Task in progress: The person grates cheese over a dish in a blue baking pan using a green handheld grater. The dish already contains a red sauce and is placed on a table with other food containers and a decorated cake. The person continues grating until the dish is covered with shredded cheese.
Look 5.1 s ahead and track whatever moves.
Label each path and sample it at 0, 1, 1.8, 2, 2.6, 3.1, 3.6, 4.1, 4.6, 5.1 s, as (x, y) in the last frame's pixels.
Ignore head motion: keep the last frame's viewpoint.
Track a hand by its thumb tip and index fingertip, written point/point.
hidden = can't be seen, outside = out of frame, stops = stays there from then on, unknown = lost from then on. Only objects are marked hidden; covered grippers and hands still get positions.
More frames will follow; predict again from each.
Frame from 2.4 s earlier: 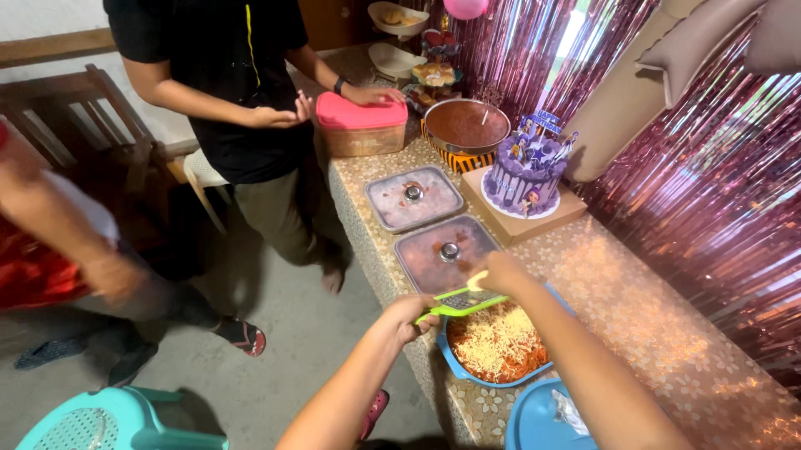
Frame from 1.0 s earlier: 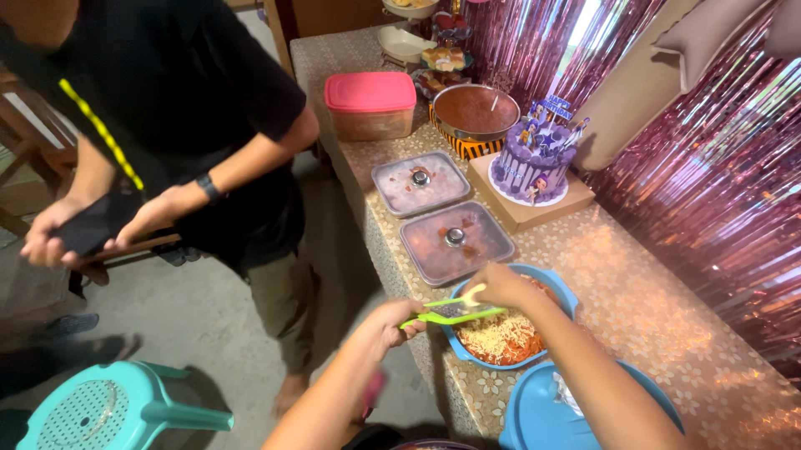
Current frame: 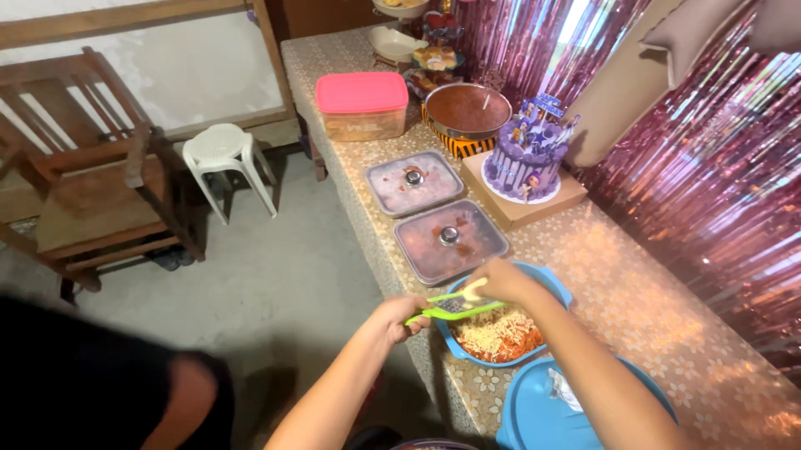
green handheld grater: (457, 305) (461, 308) (513, 338) (511, 336) (508, 344) (497, 345) (509, 335) (523, 326) (495, 342) (497, 346)
piece of yellow cheese: (473, 289) (483, 291) (537, 324) (532, 323) (530, 327) (535, 324) (542, 313) (560, 305) (546, 313) (535, 324)
left hand: (427, 303)/(431, 303) (432, 305)/(437, 302) (480, 330)/(484, 332) (483, 328)/(487, 332) (480, 338)/(487, 341) (477, 340)/(477, 343) (492, 330)/(496, 332) (502, 326)/(503, 327) (483, 338)/(487, 339) (481, 344)/(488, 345)
right hand: (474, 294)/(467, 287) (484, 297)/(478, 288) (543, 328)/(532, 318) (536, 329)/(528, 318) (535, 332)/(525, 323) (538, 329)/(530, 321) (547, 319)/(537, 311) (562, 309)/(561, 304) (550, 322)/(542, 315) (545, 331)/(533, 321)

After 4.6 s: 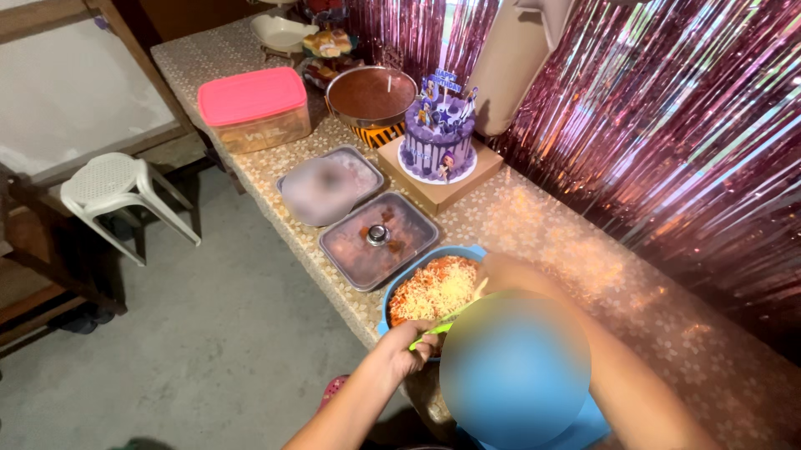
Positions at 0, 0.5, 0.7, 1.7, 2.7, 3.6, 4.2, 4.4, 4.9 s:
green handheld grater: (441, 326) (442, 330) (453, 320) (456, 268) (432, 265) (426, 265) (422, 273) (429, 270) (426, 278)
piece of yellow cheese: (479, 289) (472, 301) (484, 288) (480, 247) (451, 243) (446, 242) (443, 254) (452, 251) (444, 261)
left hand: (428, 326)/(433, 325) (427, 333)/(433, 331) (428, 327)/(431, 327) (434, 274)/(439, 275) (407, 270)/(416, 271) (399, 269)/(406, 272) (396, 277)/(402, 279) (400, 277)/(406, 277) (404, 278)/(408, 278)
right hand: (484, 296)/(476, 291) (482, 305)/(470, 298) (487, 292)/(481, 288) (482, 250)/(482, 243) (454, 247)/(448, 243) (449, 245)/(442, 241) (446, 257)/(442, 253) (449, 254)/(445, 248) (447, 264)/(436, 257)

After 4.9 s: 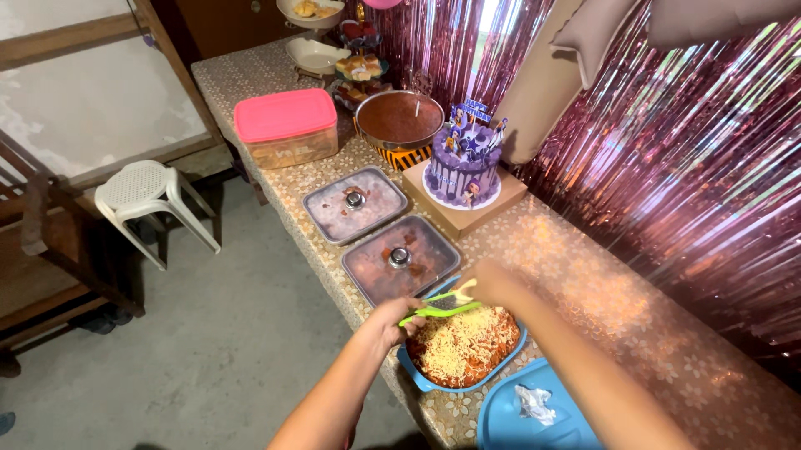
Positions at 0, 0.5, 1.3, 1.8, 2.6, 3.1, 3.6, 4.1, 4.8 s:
green handheld grater: (444, 305) (452, 317) (449, 308) (456, 288) (463, 302) (487, 323) (495, 325) (476, 318) (476, 289)
piece of yellow cheese: (464, 290) (477, 295) (475, 291) (488, 265) (490, 284) (518, 302) (524, 299) (509, 302) (510, 280)
left hand: (423, 304)/(427, 304) (422, 317)/(430, 310) (426, 306)/(434, 294) (424, 290)/(433, 279) (437, 299)/(445, 291) (458, 323)/(463, 324) (463, 329)/(464, 330) (448, 318)/(458, 320) (452, 283)/(462, 296)
right hand: (468, 293)/(457, 286) (477, 301)/(472, 294) (470, 301)/(468, 287) (480, 269)/(483, 258) (485, 290)/(486, 279) (515, 310)/(512, 301) (523, 305)/(519, 299) (507, 309)/(501, 303) (507, 286)/(506, 280)

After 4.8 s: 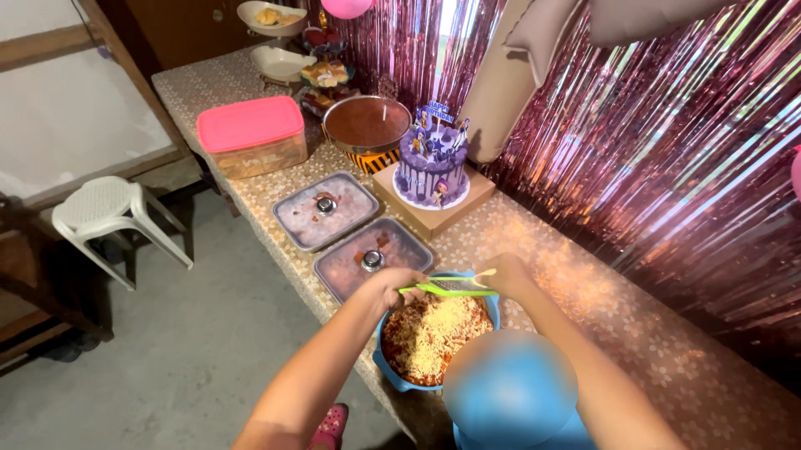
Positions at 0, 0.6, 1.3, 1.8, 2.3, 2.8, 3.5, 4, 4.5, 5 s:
green handheld grater: (451, 286) (446, 279) (445, 274) (437, 273) (428, 275) (423, 288) (407, 308) (401, 320) stops
piece of yellow cheese: (483, 275) (480, 270) (479, 265) (466, 263) (452, 265) (460, 276) (439, 290) (431, 306) (439, 303) (433, 308)
left hand: (427, 282)/(437, 295) (422, 270)/(426, 276) (416, 266)/(422, 272) (410, 265)/(416, 270) (404, 267)/(411, 272) (393, 282)/(401, 278) (377, 304)/(387, 303) (378, 315)/(386, 308) stops
right hand: (480, 282)/(479, 275) (475, 275)/(474, 268) (471, 270)/(473, 263) (463, 269)/(468, 260) (451, 272)/(454, 265) (452, 281)/(455, 275) (433, 297)/(431, 290) (425, 314)/(423, 302) (429, 309)/(429, 300) (425, 313)/(425, 305)

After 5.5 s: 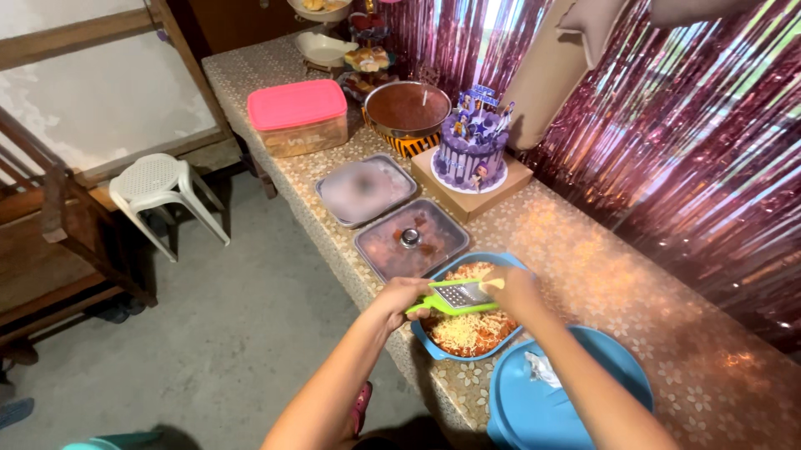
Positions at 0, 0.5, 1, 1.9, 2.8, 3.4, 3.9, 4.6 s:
green handheld grater: (457, 297) (471, 310) (469, 322) (456, 331) (462, 306) (478, 289) (479, 284) (486, 275)
piece of yellow cheese: (492, 285) (505, 295) (505, 304) (490, 310) (487, 290) (505, 270) (505, 272) (518, 262)
left hand: (429, 290)/(438, 283) (442, 302)/(453, 301) (440, 315)/(451, 312) (425, 326)/(432, 324) (439, 302)/(448, 292) (454, 286)/(464, 272) (456, 283)/(463, 267) (463, 275)/(471, 264)
right hand: (483, 288)/(485, 280) (501, 303)/(499, 295) (500, 311)/(497, 303) (482, 317)/(480, 311) (480, 296)/(479, 287) (497, 274)/(498, 264) (498, 275)/(499, 267) (512, 267)/(512, 258)

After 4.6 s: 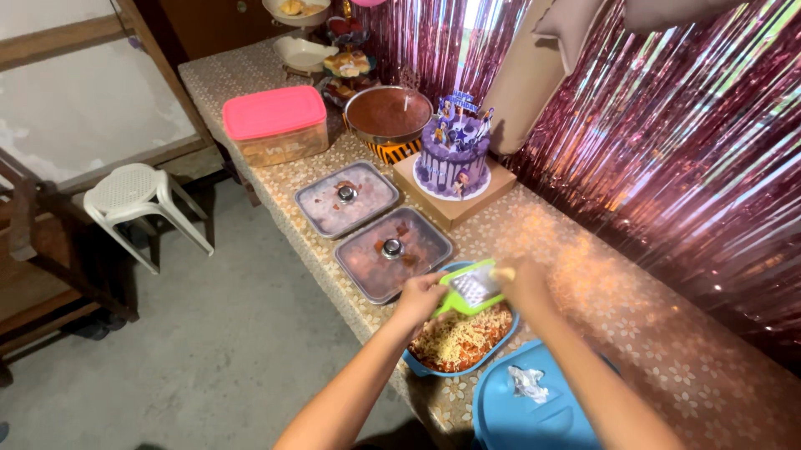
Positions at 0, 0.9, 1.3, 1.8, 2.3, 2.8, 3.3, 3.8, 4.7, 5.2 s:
green handheld grater: (471, 289) (478, 272) (475, 269) (478, 270) (481, 277) (489, 289) (482, 286) (480, 279) (483, 288) (476, 287)
piece of yellow cheese: (503, 274) (504, 254) (500, 253) (505, 250) (507, 260) (518, 271) (509, 273) (512, 261) (513, 270) (507, 276)
left hand: (447, 289)/(455, 277) (458, 268)/(465, 261) (455, 267)/(462, 259) (456, 266)/(461, 260) (459, 272)/(466, 267) (466, 283)/(473, 277) (462, 282)/(471, 276) (458, 274)/(466, 268) (456, 281)/(462, 279) (451, 279)/(459, 277)
right hand: (497, 279)/(497, 270) (502, 259)/(499, 252) (499, 257)/(496, 250) (499, 255)/(501, 250) (501, 265)/(503, 257) (515, 277)/(514, 275) (511, 281)/(507, 275) (506, 265)/(507, 258) (506, 274)/(500, 265) (504, 283)/(499, 275)

